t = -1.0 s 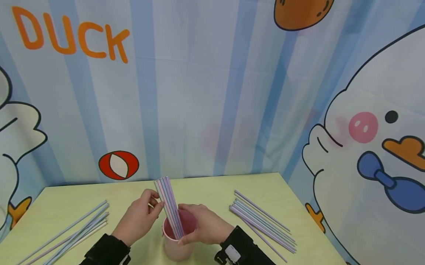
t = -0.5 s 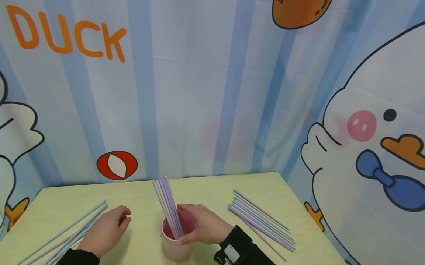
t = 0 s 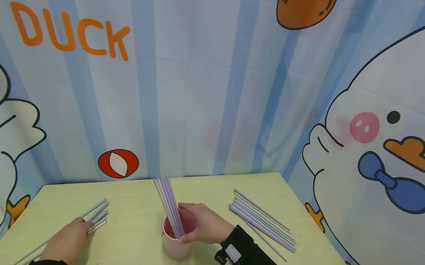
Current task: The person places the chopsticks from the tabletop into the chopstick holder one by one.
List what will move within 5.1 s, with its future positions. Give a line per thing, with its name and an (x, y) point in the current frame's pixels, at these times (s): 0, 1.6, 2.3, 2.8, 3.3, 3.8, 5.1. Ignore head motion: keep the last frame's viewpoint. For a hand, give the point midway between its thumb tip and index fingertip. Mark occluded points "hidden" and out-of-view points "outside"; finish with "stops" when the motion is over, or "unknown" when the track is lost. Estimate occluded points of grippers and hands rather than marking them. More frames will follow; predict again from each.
pale pink chopstick: (77, 241) hidden (95, 247) (107, 234) (112, 216) (126, 198) (156, 196)

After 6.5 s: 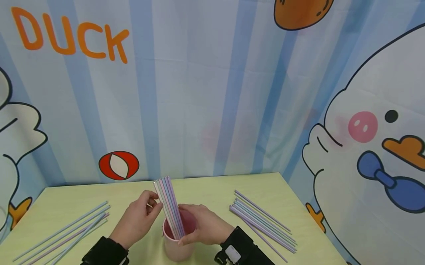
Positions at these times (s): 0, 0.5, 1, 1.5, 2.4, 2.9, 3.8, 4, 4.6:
blue chopstick: (80, 239) (80, 239) (80, 239) (81, 237) (82, 236) (97, 217) (132, 184) (138, 182) (151, 192)
left hand: (164, 196) (128, 212) (99, 222) (96, 228) (101, 223) (113, 199) (133, 167) (139, 166) (150, 174)

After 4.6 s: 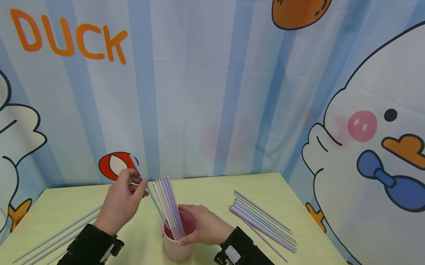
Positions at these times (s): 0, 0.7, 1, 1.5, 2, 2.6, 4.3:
blue chopstick: (150, 193) (160, 207) (162, 210) stops
pale green chopstick: (74, 244) (74, 244) (74, 244) (74, 244) (74, 244) (76, 243) (84, 245)
left hand: (150, 175) (160, 192) (164, 198) (166, 203) (135, 216) (107, 225) (109, 229)

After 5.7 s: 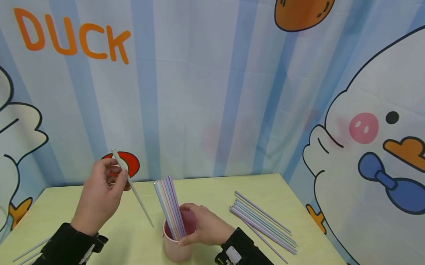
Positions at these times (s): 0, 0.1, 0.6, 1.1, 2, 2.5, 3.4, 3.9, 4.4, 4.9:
pale green chopstick: (133, 188) (137, 188) (149, 193) (158, 205) (163, 211) stops
purple chopstick: (70, 239) (70, 239) (70, 239) (70, 239) (70, 239) (70, 239) (71, 239) (71, 239) (75, 243) (86, 240)
left hand: (129, 163) (132, 163) (145, 170) (156, 182) (164, 196) (153, 204) (105, 221) (102, 223) (104, 227) (110, 221)

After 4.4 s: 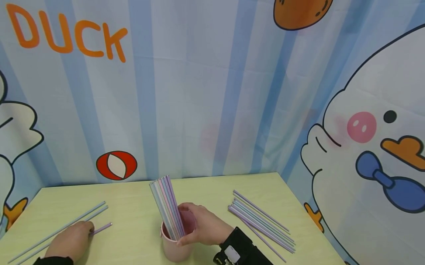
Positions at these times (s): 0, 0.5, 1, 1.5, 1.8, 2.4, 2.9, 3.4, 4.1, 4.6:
purple chopstick: (72, 244) (82, 240) (96, 224) (111, 208) (121, 195) (138, 186) (148, 194) (154, 203) (158, 211) (158, 211)
left hand: (101, 227) (107, 221) (115, 207) (120, 186) (122, 173) (135, 166) (146, 174) (153, 184) (160, 197) (159, 203)

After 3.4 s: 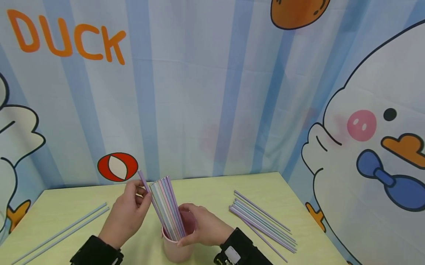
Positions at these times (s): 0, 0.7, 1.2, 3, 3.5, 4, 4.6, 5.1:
purple chopstick: (154, 204) (159, 211) stops
blue chopstick: (66, 236) (66, 236) (66, 236) hidden (81, 243) (96, 240) (111, 225) (122, 200)
left hand: (153, 185) (160, 198) (159, 204) unknown

